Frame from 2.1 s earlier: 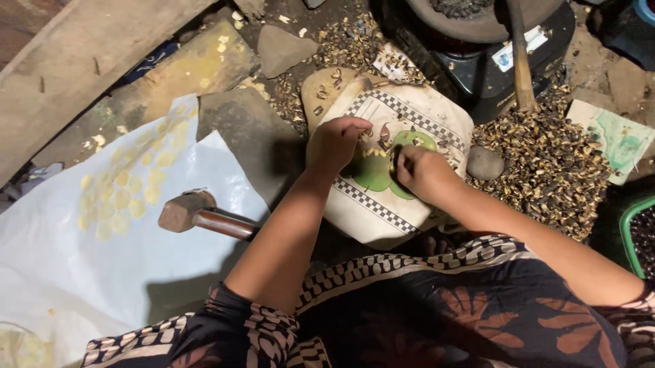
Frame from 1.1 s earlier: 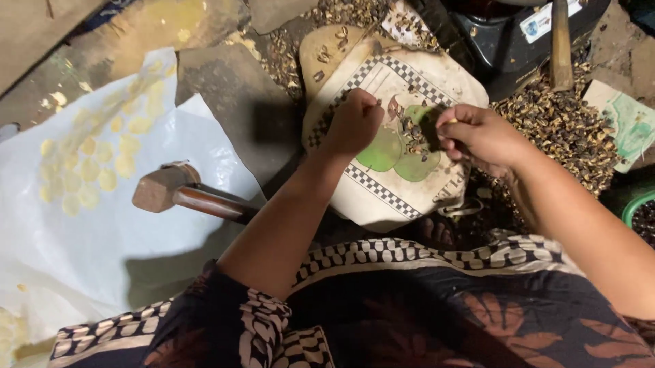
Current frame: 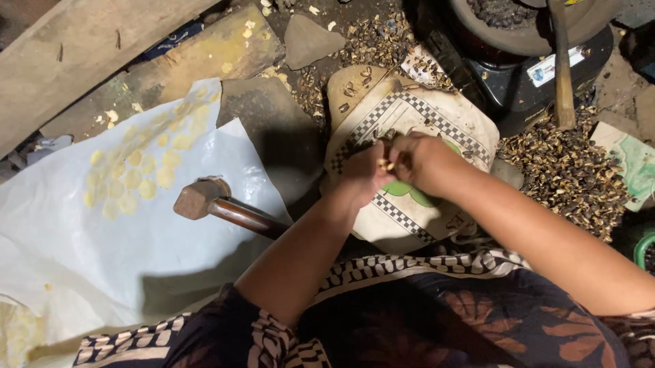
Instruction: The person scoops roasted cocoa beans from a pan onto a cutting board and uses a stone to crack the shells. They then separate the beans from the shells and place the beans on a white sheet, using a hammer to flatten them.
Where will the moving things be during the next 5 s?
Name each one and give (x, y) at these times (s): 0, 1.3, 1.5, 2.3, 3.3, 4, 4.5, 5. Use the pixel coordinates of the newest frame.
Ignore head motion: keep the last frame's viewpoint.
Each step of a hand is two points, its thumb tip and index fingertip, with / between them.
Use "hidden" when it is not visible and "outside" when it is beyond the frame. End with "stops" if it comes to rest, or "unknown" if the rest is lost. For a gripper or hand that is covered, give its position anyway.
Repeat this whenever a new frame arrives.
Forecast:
hammer: (220, 208) (223, 156) (213, 80) (190, 154) (173, 169) (135, 198) (158, 198) (135, 186)
white plastic sheet: (133, 220) (133, 220) (133, 220) (139, 226) (132, 236) stops
handful of pale shelled beans: (385, 165) hidden hidden hidden hidden hidden (140, 228) hidden
left hand: (387, 143)/(397, 147) (205, 156)/(201, 152) (196, 153)/(193, 150) (168, 190)/(158, 187) (156, 209)/(147, 206) (154, 214)/(146, 214) (143, 227)/(139, 226) (144, 227)/(137, 226)
right hand: (399, 175)/(395, 161) (217, 174)/(242, 164) (211, 142)/(228, 142) (188, 169)/(213, 158) (169, 184)/(197, 169) (136, 210)/(141, 185) (154, 213)/(176, 194) (147, 202)/(166, 210)

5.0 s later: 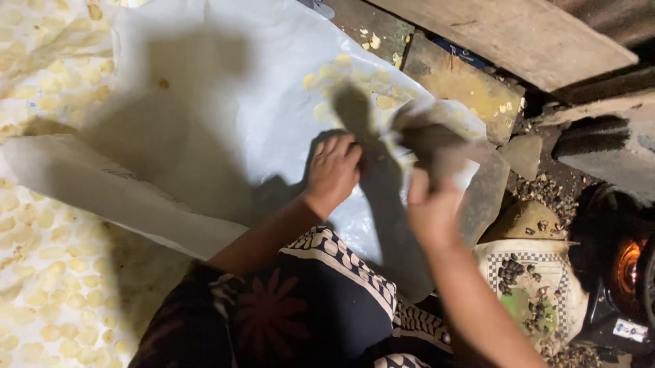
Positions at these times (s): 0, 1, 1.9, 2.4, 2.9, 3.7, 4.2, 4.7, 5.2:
hammer: (434, 151) (382, 147) (357, 153) (410, 91) (348, 130) (318, 109) (390, 228) (430, 214) (444, 231)
white plastic sheet: (281, 133) (276, 145) (268, 131) (257, 135) (267, 124) (270, 126) (275, 125) (294, 122) (354, 135)
left hand: (358, 161)/(357, 155) (330, 169)/(331, 160) (309, 152)/(309, 144) (320, 141)/(314, 138) (292, 138)/(289, 120) (270, 153)/(270, 133) (325, 175)/(298, 131) (343, 148)/(309, 104) (288, 156)/(249, 127)
right hand: (432, 172)/(427, 188) (373, 157)/(393, 160) (353, 168)/(373, 168) (377, 122)/(376, 154) (336, 147)/(349, 157) (308, 130)/(334, 130) (378, 239)/(398, 243) (418, 231)/(438, 224) outside

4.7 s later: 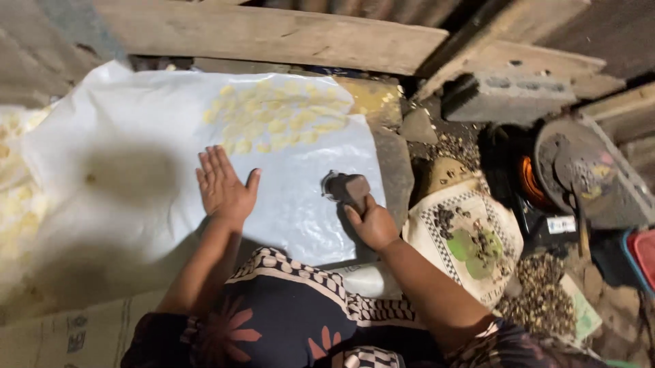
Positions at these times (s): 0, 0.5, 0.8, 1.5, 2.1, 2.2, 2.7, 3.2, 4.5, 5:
perforated ladle with wooden handle: (575, 199) (636, 184) (619, 195) (633, 209) (645, 217) (634, 212) outside outside (624, 213) (624, 213)
white plastic sheet: (210, 169) (277, 159) stops
handful of roasted beans: hidden hidden hidden hidden hidden hidden (606, 169) (620, 161) hidden hidden
left hand: (260, 173)/(217, 150) (214, 197)/(166, 185) (233, 173)/(205, 137) (413, 291)/(423, 240) (411, 296)/(419, 247) (407, 294)/(414, 244) (410, 294)/(419, 244) (402, 294)/(415, 245) (441, 247)/(459, 204) (467, 241)/(478, 232)
right hand: (347, 213)/(364, 202) (563, 215)/(577, 212) (570, 221)/(568, 221) (586, 230)/(582, 222) (600, 240)/(599, 230) (591, 233)/(587, 223) (600, 243)/(616, 224) (601, 246)/(614, 227) (488, 232)/(476, 218) (503, 295)/(517, 275)

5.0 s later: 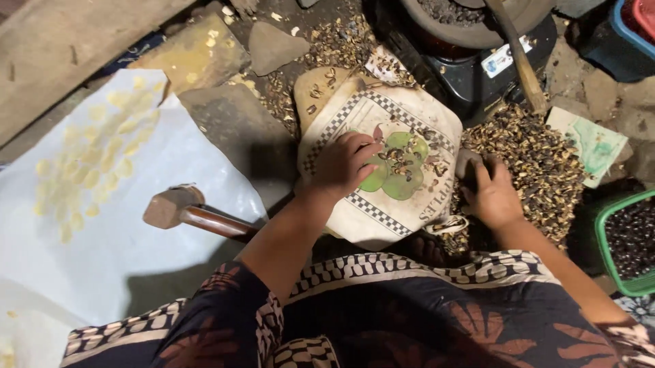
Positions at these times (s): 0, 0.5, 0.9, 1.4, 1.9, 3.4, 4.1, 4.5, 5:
round gray stone: (469, 165) (495, 158) (425, 142) (401, 156) (408, 146) (383, 152) (377, 141) (367, 145) (373, 150)
left hand: (374, 166)/(379, 149) (374, 166)/(375, 146) (361, 158)/(365, 148) (369, 159)/(370, 150) (375, 159)/(372, 146) (360, 153)/(361, 144) (351, 153)/(353, 142) (356, 154)/(354, 137) (350, 151)/(349, 143)
right hand: (461, 193)/(471, 160) (509, 154)/(494, 142) (418, 160)/(427, 131) (391, 173)/(402, 152) (403, 161)/(410, 134) (379, 166)/(382, 139) (377, 159)/(383, 135) (369, 159)/(371, 130) (370, 167)/(370, 140)

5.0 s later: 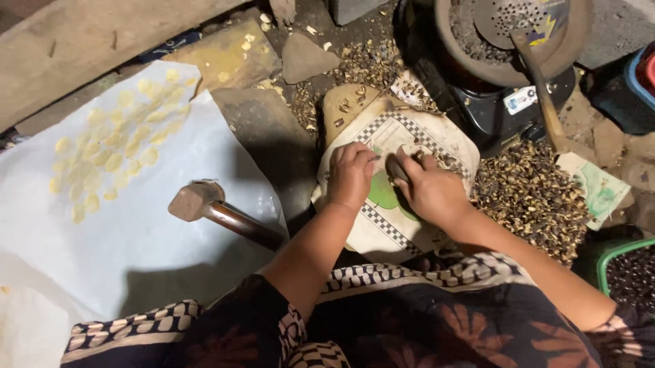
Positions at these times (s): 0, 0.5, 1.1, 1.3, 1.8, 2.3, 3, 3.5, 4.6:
round gray stone: (399, 166) (398, 155) (380, 158) (394, 149) (391, 153) (384, 156) (392, 149) (446, 152) (446, 161)
left hand: (373, 164)/(373, 156) (367, 166)/(371, 154) (365, 166)/(365, 148) (364, 165)/(368, 152) (372, 167)/(371, 158) (364, 162)/(366, 154) (371, 169)/(370, 157) (373, 165)/(372, 162) (384, 165)/(390, 171)
right hand: (395, 182)/(397, 155) (393, 171)/(399, 143) (382, 172)/(384, 145) (391, 163)/(397, 137) (393, 173)/(397, 150) (390, 176)/(390, 151) (390, 165)/(399, 145) (442, 174)/(444, 140) (416, 195)/(415, 192)

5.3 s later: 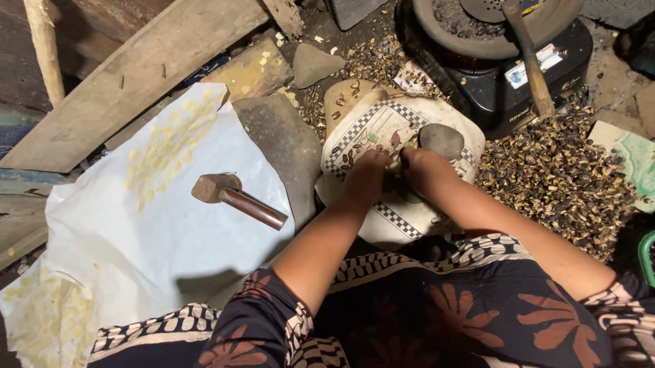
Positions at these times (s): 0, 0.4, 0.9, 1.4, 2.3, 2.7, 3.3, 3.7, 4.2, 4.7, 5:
hammer: (231, 196) (231, 196) (231, 196) (231, 196) (231, 196) (222, 196) (150, 115) (191, 155) (185, 168) (143, 126) (172, 179)
white plastic sheet: (164, 215) (164, 215) (164, 215) (164, 215) (164, 215) (164, 215) (164, 215) (160, 226) (143, 229) stops
handful of roasted beans: (392, 162) (386, 164) (350, 157) (304, 148) (204, 130) hidden hidden hidden hidden hidden hidden
left hand: (386, 165)/(387, 163) (380, 174)/(379, 173) (355, 135)/(365, 139) (381, 150)/(380, 152) (231, 108)/(242, 100) (133, 182)/(136, 176) (189, 176)/(181, 171) (171, 186)/(164, 184) (162, 200)/(158, 197) (170, 192)/(169, 190) (152, 217)/(150, 211)
right hand: (408, 170)/(409, 164) (401, 174)/(402, 173) (411, 164)/(407, 162) (400, 167)/(396, 164) (364, 155)/(365, 148) (218, 215)/(230, 190) (145, 148)/(145, 131) (178, 167)/(193, 154) (180, 184)/(187, 168) (139, 180)/(155, 177) (170, 194)/(177, 178)

